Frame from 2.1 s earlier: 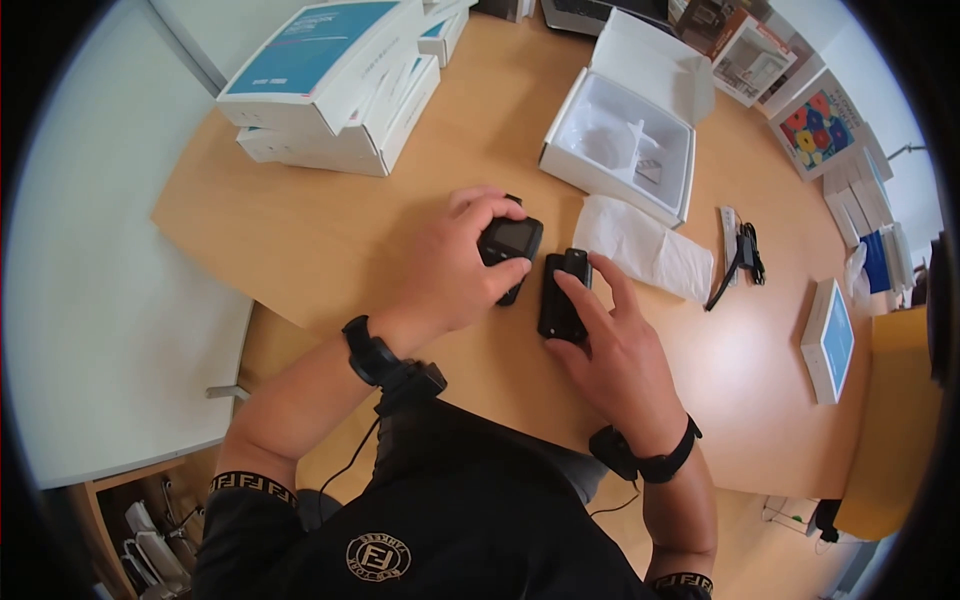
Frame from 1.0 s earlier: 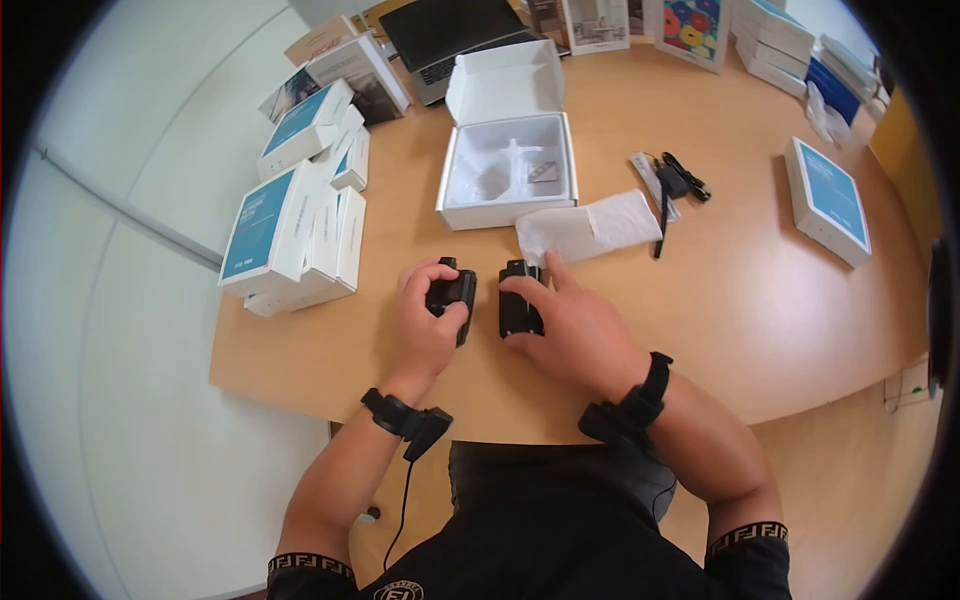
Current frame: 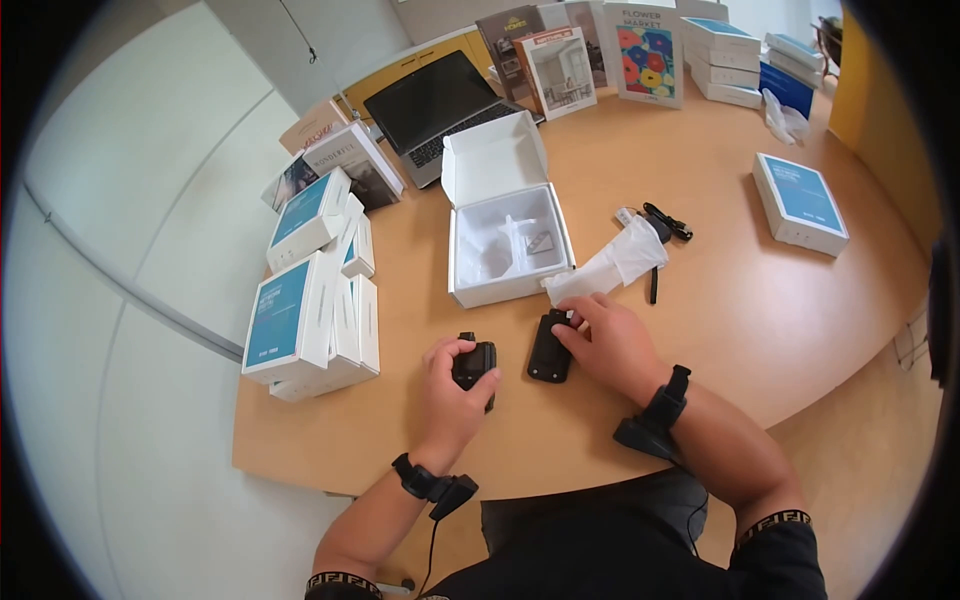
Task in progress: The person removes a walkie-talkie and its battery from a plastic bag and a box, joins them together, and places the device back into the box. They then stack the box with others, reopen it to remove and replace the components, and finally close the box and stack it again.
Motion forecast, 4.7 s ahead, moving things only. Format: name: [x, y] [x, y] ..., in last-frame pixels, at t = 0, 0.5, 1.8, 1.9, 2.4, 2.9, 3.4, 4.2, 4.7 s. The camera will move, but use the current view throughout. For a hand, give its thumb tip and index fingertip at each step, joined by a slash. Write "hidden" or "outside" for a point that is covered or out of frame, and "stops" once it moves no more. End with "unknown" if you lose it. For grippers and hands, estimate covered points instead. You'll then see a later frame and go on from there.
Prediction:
black walkie-talkie: [474, 364] [479, 364] [499, 333] [498, 335] [498, 344] [506, 343] [505, 347] [502, 346] [475, 323]
black battery pack: [552, 348] [540, 352] [516, 340] [514, 341] [502, 346] [509, 346] [502, 350] [501, 348] hidden
left hand: [492, 373]/[469, 349] [504, 380]/[473, 343] [509, 330]/[486, 293] [509, 329]/[485, 293] [486, 326]/[494, 290] [493, 326]/[508, 298] [478, 328]/[505, 302] [481, 324]/[503, 304] [504, 329]/[473, 300]
right hand: [560, 331]/[564, 310] [543, 358]/[543, 319] [523, 377]/[522, 319] [522, 378]/[518, 323] [529, 365]/[526, 323] [532, 369]/[529, 330] [522, 386]/[523, 330] [522, 385]/[522, 331] [623, 258]/[636, 219]

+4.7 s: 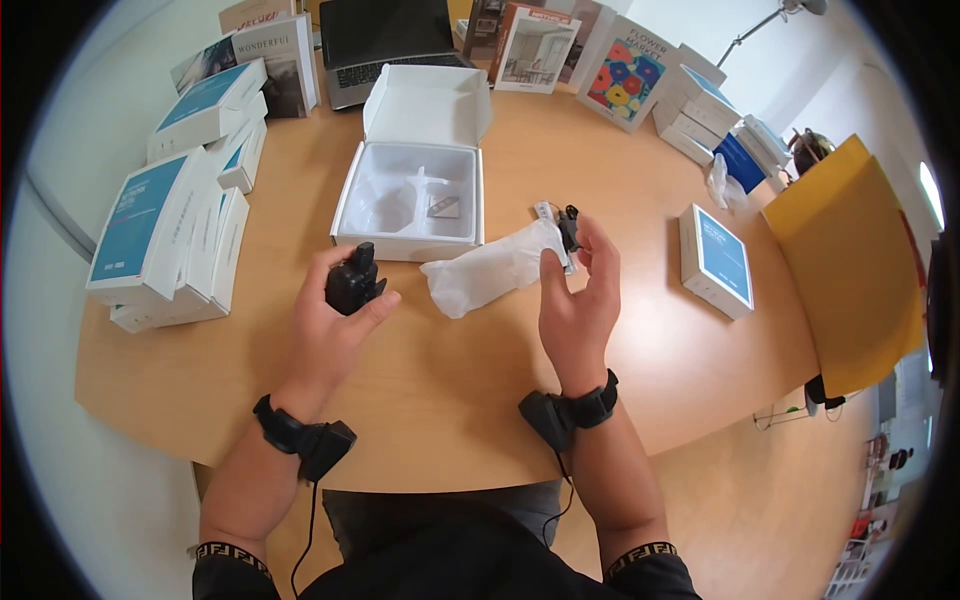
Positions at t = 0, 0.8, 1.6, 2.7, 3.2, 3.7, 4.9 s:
black walkie-talkie: [354, 280] [396, 305] [398, 307] hidden [385, 311] stops
translucent white plastic bag: [494, 268] [535, 219] [462, 258] [457, 312] [443, 415] [457, 400] [450, 386]
black charger cable and strap bundle: [566, 229] [566, 229] [566, 229] [566, 229] [566, 229] [566, 229] [502, 150]
left hand: [390, 298]/[361, 253] [404, 336]/[391, 278] [422, 348]/[360, 281] [351, 317]/[399, 308] [433, 379]/[489, 386] [463, 396]/[489, 389] [461, 376]/[485, 384]
right hand: [547, 257]/[578, 223] [590, 250]/[597, 233] [537, 263]/[527, 247] [529, 286]/[560, 216] [472, 362]/[460, 255] [566, 216]/[562, 178] [492, 153]/[495, 142]

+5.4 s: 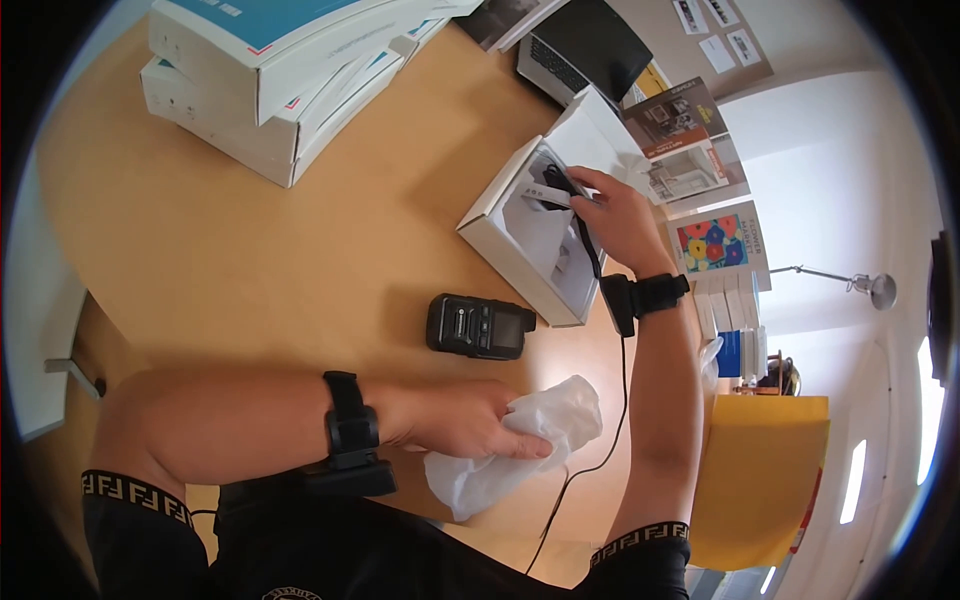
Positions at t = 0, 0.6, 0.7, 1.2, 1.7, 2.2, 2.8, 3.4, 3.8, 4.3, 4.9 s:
right hand: [574, 203]/[573, 174] [585, 208]/[579, 181] [583, 206]/[577, 186] [592, 221]/[591, 208] [589, 220]/[590, 208] [585, 196]/[590, 177] [575, 203]/[573, 182] [588, 217]/[597, 206] [574, 211]/[574, 200] [574, 206]/[567, 183] [585, 213]/[577, 196]

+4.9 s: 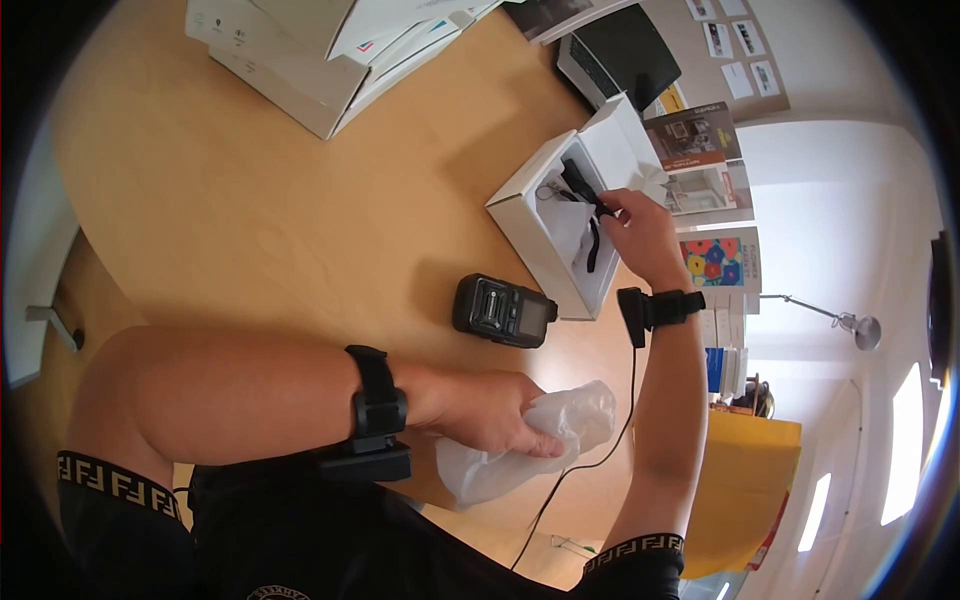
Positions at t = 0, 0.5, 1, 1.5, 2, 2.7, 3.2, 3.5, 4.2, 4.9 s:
black walkie-talkie: [502, 310] [502, 310] [502, 310] [502, 310] [502, 310] [502, 310] [502, 310] [502, 310] [502, 310] [520, 360]
translucent white plastic bag: [526, 442] [525, 443] [526, 441] [527, 442] [527, 441] [526, 441] [526, 440] [527, 443] [524, 445] [521, 488]
black charger cable and strap bundle: [581, 190] [580, 195] [579, 196] [580, 195] [580, 192] [582, 196] [582, 195] [583, 197] [584, 197] [596, 210]
right hand: [611, 214]/[604, 197] [612, 229]/[607, 214] [606, 253]/[592, 241] [600, 246]/[603, 236] [615, 224]/[608, 212] [626, 236]/[622, 216] [622, 224]/[625, 205] [630, 244]/[628, 226] [626, 239]/[626, 230] [519, 402]/[547, 351]

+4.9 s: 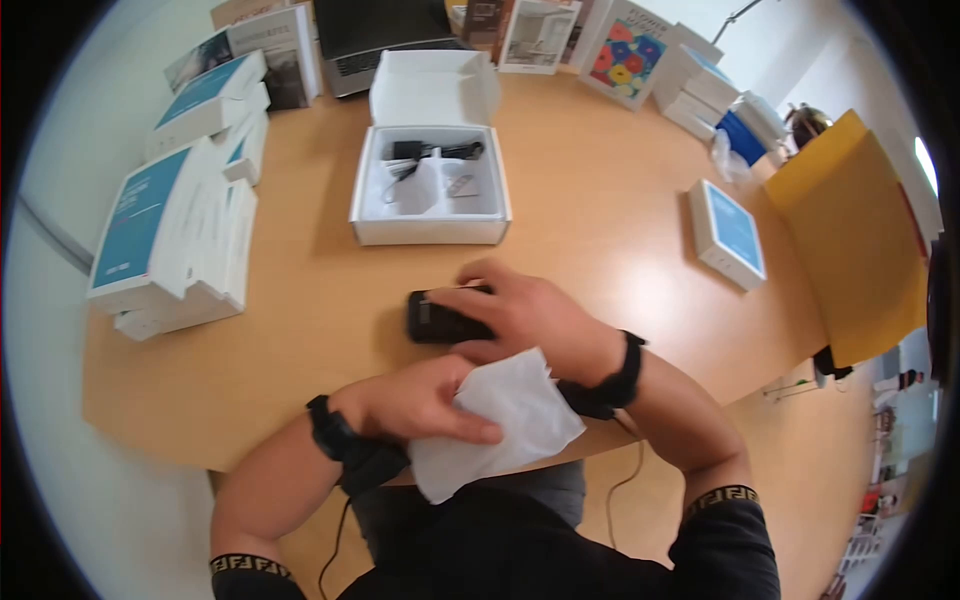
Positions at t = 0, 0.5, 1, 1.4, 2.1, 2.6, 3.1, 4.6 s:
black walkie-talkie: [453, 315] [580, 265] [569, 299] [553, 314] [489, 288] [454, 319] [450, 333] [511, 301]
translucent white plastic bag: [495, 423] [484, 367] [485, 368] [488, 388] [467, 370] [469, 374] [463, 356] [523, 285]
left hand: [508, 430]/[530, 402] [494, 366]/[504, 342] [495, 359]/[502, 342] [493, 336]/[506, 352] [455, 290]/[503, 331] [438, 287]/[471, 300] [449, 270]/[467, 277] [510, 351]/[491, 314]
right hand: [471, 348]/[442, 296] [580, 303]/[593, 245] [582, 335]/[572, 270] [575, 344]/[541, 293] [506, 286]/[484, 252] [476, 341]/[458, 281] [472, 327]/[471, 257] [521, 273]/[500, 260]

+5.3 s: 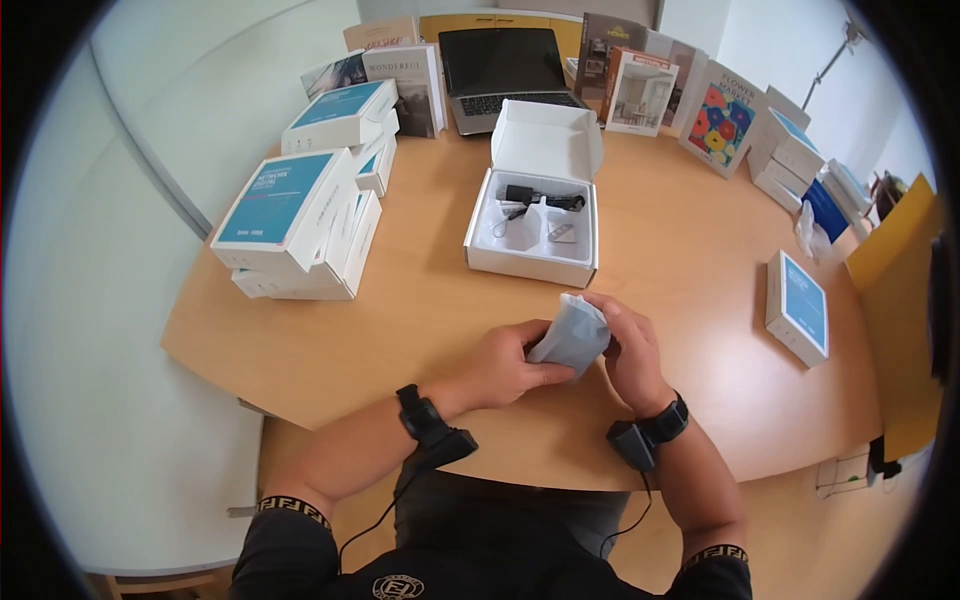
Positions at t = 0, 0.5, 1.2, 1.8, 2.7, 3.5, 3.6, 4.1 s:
black walkie-talkie: [571, 340] [577, 282] [560, 232] [571, 251] [571, 251] [571, 251] [571, 251] hidden
translucent white plastic bag: [571, 336] [576, 283] [560, 230] [572, 250] [572, 250] [572, 250] [572, 250] hidden
white cardboard box with blue lid label: [533, 225] [533, 225] [533, 225] [538, 231] [551, 251] [544, 255] [545, 260] [537, 250]
left hand: [570, 375]/[568, 338] [550, 321]/[543, 298] [504, 279]/[481, 250] [506, 282]/[483, 252] [503, 273]/[482, 253] [491, 221]/[485, 206] [487, 220]/[486, 212] [481, 217]/[499, 214]
right hand: [594, 315]/[577, 297] [576, 276]/[574, 256] [556, 207]/[574, 200] [590, 170]/[613, 161] [620, 186]/[592, 176] [612, 198]/[594, 197] [610, 202]/[593, 198] [618, 200]/[595, 199]

